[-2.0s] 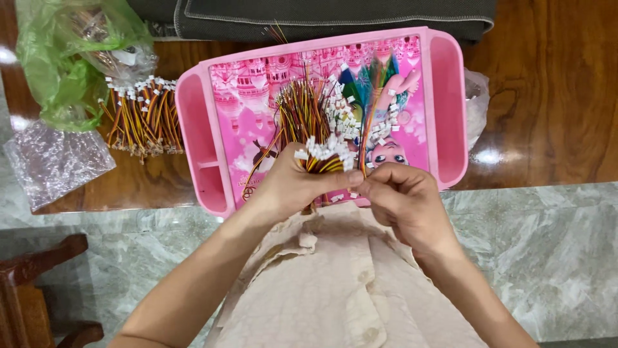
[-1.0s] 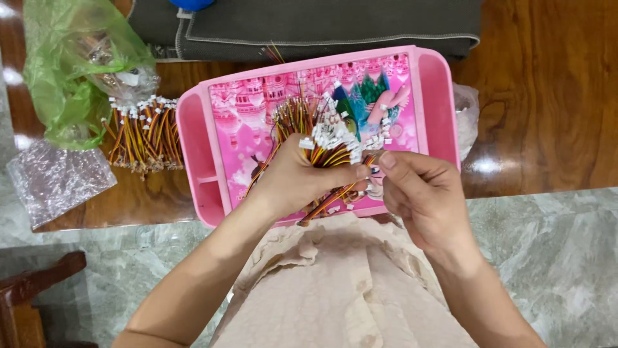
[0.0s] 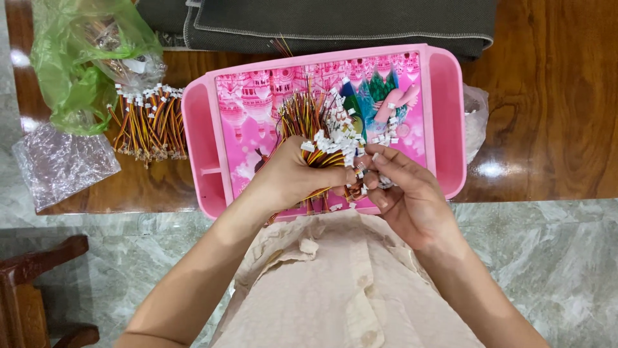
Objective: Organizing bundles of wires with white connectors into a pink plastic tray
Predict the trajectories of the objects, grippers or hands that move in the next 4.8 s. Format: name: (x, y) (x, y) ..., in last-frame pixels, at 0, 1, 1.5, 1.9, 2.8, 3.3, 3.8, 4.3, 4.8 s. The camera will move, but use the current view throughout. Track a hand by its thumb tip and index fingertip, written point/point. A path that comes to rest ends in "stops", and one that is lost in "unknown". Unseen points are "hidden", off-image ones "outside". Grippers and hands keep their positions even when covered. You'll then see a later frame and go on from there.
bundle of wires with white connectors: (325, 156) (331, 165) (337, 165) (338, 162) (333, 166) (333, 168) (275, 140) (310, 167) (314, 168)
orange and yellow wire lead: hidden hidden hidden hidden hidden hidden hidden (339, 149) (356, 139)
left hand: (353, 181)/(349, 186) (357, 196)/(355, 186) (355, 201)/(350, 196) (350, 191)/(344, 189) (355, 190)/(348, 192) (340, 185)/(338, 190) (292, 141)/(296, 153) (340, 178)/(330, 184) (354, 182)/(347, 176)
right hand: (376, 161)/(367, 147) (373, 187)/(369, 172) (375, 188)/(370, 176) (362, 185)/(363, 173) (362, 181)/(363, 172) (353, 186)/(355, 175) (325, 183)/(332, 178) (341, 193)/(345, 193) (354, 192)/(356, 190)

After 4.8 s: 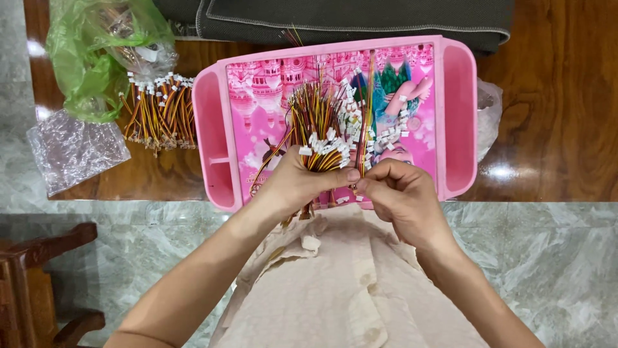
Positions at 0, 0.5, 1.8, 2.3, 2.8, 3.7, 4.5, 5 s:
bundle of wires with white connectors: (322, 158) (296, 113) (313, 114) (347, 138) (344, 142) (335, 149) (340, 148) (341, 149)
orange and yellow wire lead: (364, 130) (341, 153) (352, 145) (351, 187) (334, 190) (321, 191) stops
left hand: (361, 173)/(354, 167) (344, 103)/(343, 113) (358, 110)/(346, 120) (387, 155)/(379, 157) (390, 158)/(372, 166) (371, 179)/(364, 169) (365, 187)/(361, 178) (362, 188)/(358, 181)
right hand: (361, 185)/(363, 182) (342, 211)/(345, 206) (350, 206)/(351, 204) (398, 143)/(387, 141) (390, 143)/(383, 141) (383, 159)/(367, 153) (379, 175)/(372, 161) (379, 177)/(373, 162)

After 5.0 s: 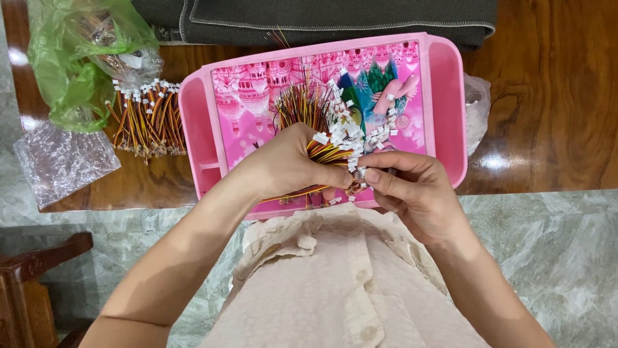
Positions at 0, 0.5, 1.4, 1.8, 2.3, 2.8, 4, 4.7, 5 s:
bundle of wires with white connectors: (329, 151) (331, 153) (332, 153) (332, 151) (331, 155) (325, 159) (272, 159) (291, 147) (256, 108)
orange and yellow wire lead: hidden hidden hidden hidden hidden hidden hidden (323, 119) (300, 142)
left hand: (352, 189)/(347, 182) (350, 189)/(344, 185) (340, 181)/(335, 177) (340, 177)/(338, 172) (351, 172)/(346, 176) (338, 172)/(339, 178) (293, 170)/(294, 169) (326, 161)/(325, 153) (299, 98)/(292, 100)
right hand: (368, 177)/(362, 162) (367, 178)/(361, 163) (362, 178)/(360, 167) (359, 177)/(358, 166) (362, 170)/(362, 159) (356, 171)/(357, 160) (320, 161)/(329, 167) (321, 173)/(318, 178) (306, 201)/(301, 203)

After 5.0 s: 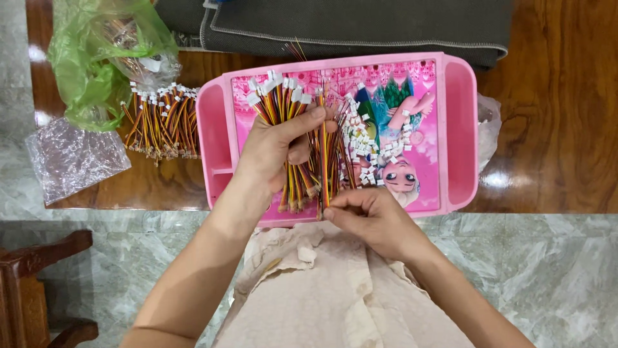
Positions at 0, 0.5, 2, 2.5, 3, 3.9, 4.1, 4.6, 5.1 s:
bundle of wires with white connectors: (285, 121) (329, 148) (335, 163) (335, 162) (338, 162) (340, 169) (343, 171) (344, 172) (339, 175)
orange and yellow wire lead: (323, 155) (326, 195) (324, 208) (320, 206) (317, 207) (315, 212) (313, 210) (323, 209) hidden
left hand: (327, 113)/(319, 114) (370, 169)/(368, 168) (374, 192)/(366, 193) (374, 192)/(370, 192) (368, 198)/(363, 196) (365, 211)/(356, 204) (356, 205)/(349, 204) (363, 189)/(356, 195) (354, 195)/(353, 194)
right hand: (325, 213)/(319, 215) (378, 151)/(371, 152) (376, 181)/(367, 163) (380, 184)/(373, 166) (379, 187)/(373, 173) (375, 196)/(372, 181) (377, 194)/(373, 183) (370, 183)/(370, 170) (364, 189)/(363, 178)

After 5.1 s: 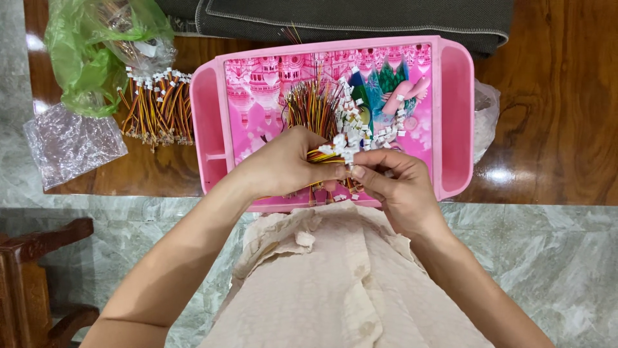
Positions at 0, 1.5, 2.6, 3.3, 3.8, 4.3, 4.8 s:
bundle of wires with white connectors: (326, 155) (293, 170) (316, 154) (309, 147) (312, 146) (317, 146) (320, 145)
orange and yellow wire lead: hidden (330, 140) (321, 206) (302, 191) stops
left hand: (342, 174)/(340, 175) (316, 179)/(309, 188) (357, 181)/(344, 181) (351, 169)/(348, 164) (349, 171)/(346, 166) (353, 171)/(350, 166) (351, 178)/(348, 169)
right hand: (354, 170)/(353, 160) (323, 185)/(327, 183) (361, 153)/(350, 159) (374, 148)/(361, 146) (365, 153)/(351, 149) (353, 168)/(347, 154) (362, 169)/(355, 153)

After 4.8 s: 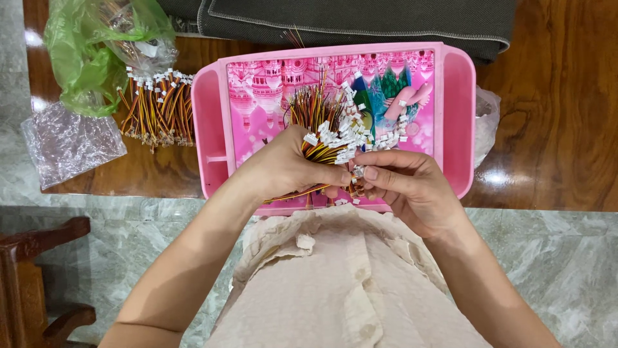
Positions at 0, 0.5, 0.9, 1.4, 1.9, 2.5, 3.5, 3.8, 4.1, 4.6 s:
bundle of wires with white connectors: (325, 150) (326, 149) (328, 149) (333, 150) (330, 150) (316, 142) (301, 145) (308, 151) (303, 139) (299, 141)
orange and yellow wire lead: hidden hidden hidden hidden hidden hidden hidden (340, 142) (353, 156) (384, 150)
left hand: (356, 183)/(353, 173) (352, 182)/(346, 176) (349, 186)/(341, 181) (348, 172)/(343, 172) (344, 173)/(341, 178) (325, 157)/(331, 154) (319, 157)/(315, 158) (338, 158)/(331, 168) (333, 145)/(333, 155) (327, 149)/(318, 160)
right hand: (366, 173)/(360, 157) (365, 174)/(360, 158) (365, 173)/(359, 160) (356, 167)/(356, 160) (357, 165)/(353, 157) (348, 161)/(343, 154) (319, 169)/(326, 168) (343, 168)/(344, 172) (372, 204)/(368, 204) (400, 186)/(410, 190)

